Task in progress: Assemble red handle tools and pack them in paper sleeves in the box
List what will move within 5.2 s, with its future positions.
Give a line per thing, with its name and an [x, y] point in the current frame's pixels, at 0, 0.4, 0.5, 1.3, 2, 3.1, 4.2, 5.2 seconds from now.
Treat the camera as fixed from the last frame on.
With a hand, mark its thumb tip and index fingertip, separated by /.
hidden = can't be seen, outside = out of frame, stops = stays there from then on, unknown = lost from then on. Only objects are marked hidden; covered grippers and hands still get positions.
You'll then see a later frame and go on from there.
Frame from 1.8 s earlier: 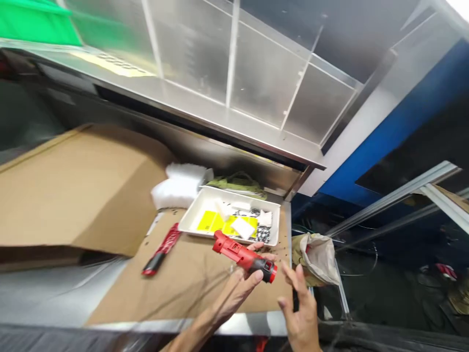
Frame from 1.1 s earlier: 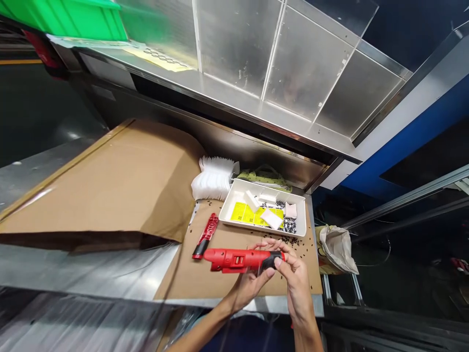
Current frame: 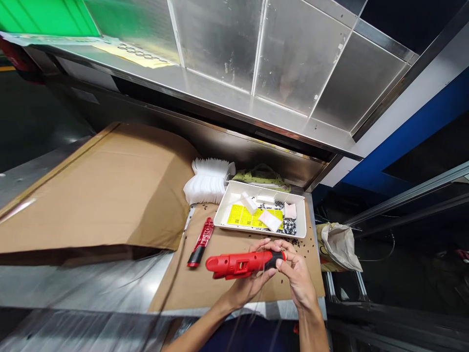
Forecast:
red and black tool handle: [245, 263] [257, 284] [259, 277] [244, 241] [250, 243] [242, 237] [275, 256] [280, 260]
metal nail clipper: hidden hidden hidden hidden hidden [272, 253] [285, 295] [304, 299]
right hand: [276, 259]/[268, 255] [275, 258]/[271, 262] [275, 256]/[271, 260] [275, 249]/[266, 248] [274, 249]/[269, 246] [268, 250]/[270, 248] [282, 305]/[292, 303] [301, 302]/[309, 311]

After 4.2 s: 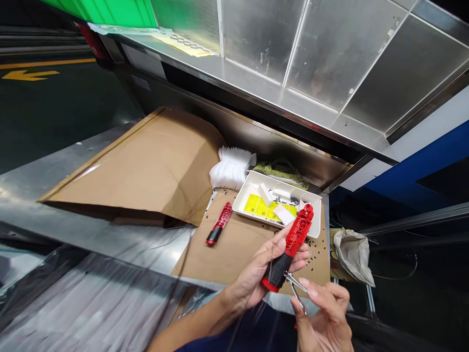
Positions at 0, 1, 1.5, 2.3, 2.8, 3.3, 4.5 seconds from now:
red and black tool handle: [289, 247] [295, 252] stops
metal nail clipper: [296, 287] [316, 296] [299, 287] [302, 287] [313, 295] [301, 286] [314, 294]
left hand: [290, 242]/[297, 224] [298, 243]/[309, 233] [298, 242]/[306, 230] [297, 241]/[305, 232] [298, 242]/[309, 231] stops
right hand: [292, 296]/[304, 296] [312, 298]/[320, 309] [300, 292]/[306, 295] [299, 292]/[307, 297] [309, 299]/[317, 307] [299, 293]/[307, 295] [307, 296]/[315, 301]

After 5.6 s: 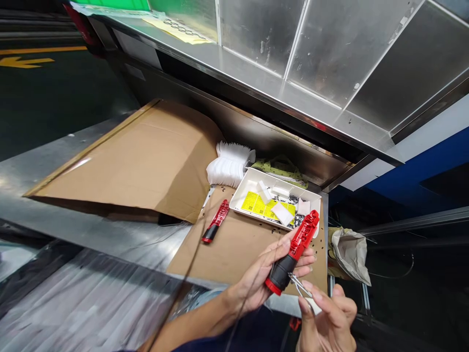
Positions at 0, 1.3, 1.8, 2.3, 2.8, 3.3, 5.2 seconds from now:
red and black tool handle: [294, 252] [268, 235] [275, 242] [276, 245] [279, 246] [281, 241] [237, 260]
metal nail clipper: [302, 290] hidden hidden hidden hidden hidden [273, 244]
white sponge pad: [282, 214] [291, 211] [282, 235] [295, 231] [308, 223] [308, 221] [258, 251]
left hand: [294, 244]/[305, 236] [266, 227]/[267, 246] [271, 230]/[275, 254] [267, 232]/[280, 236] [266, 236]/[280, 243] [279, 255]/[283, 242] [235, 256]/[244, 255]
right hand: [302, 300]/[309, 304] [289, 231]/[287, 211] [288, 246]/[285, 226] [295, 250]/[288, 231] [298, 246]/[293, 227] [303, 240]/[296, 221] [258, 256]/[253, 244]

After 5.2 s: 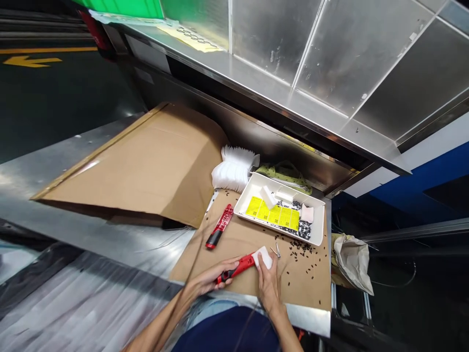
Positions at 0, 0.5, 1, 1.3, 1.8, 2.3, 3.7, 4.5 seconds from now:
white sponge pad: [262, 257] [257, 249] [250, 262] [255, 262] [263, 246] [254, 252] [263, 243] [268, 244]
left hand: [239, 261]/[248, 260] [239, 259]/[245, 264] [242, 261]/[245, 262] [240, 262]/[245, 261] [237, 264]/[234, 270] [240, 261]/[240, 271] [237, 262]/[232, 267] [241, 260]/[248, 261]
right hand: [261, 261]/[257, 249] [260, 263]/[253, 252] [254, 268]/[247, 257] [259, 265]/[253, 255] [257, 260]/[255, 247] [252, 262]/[250, 250] [260, 249]/[261, 238] [265, 257]/[262, 244]

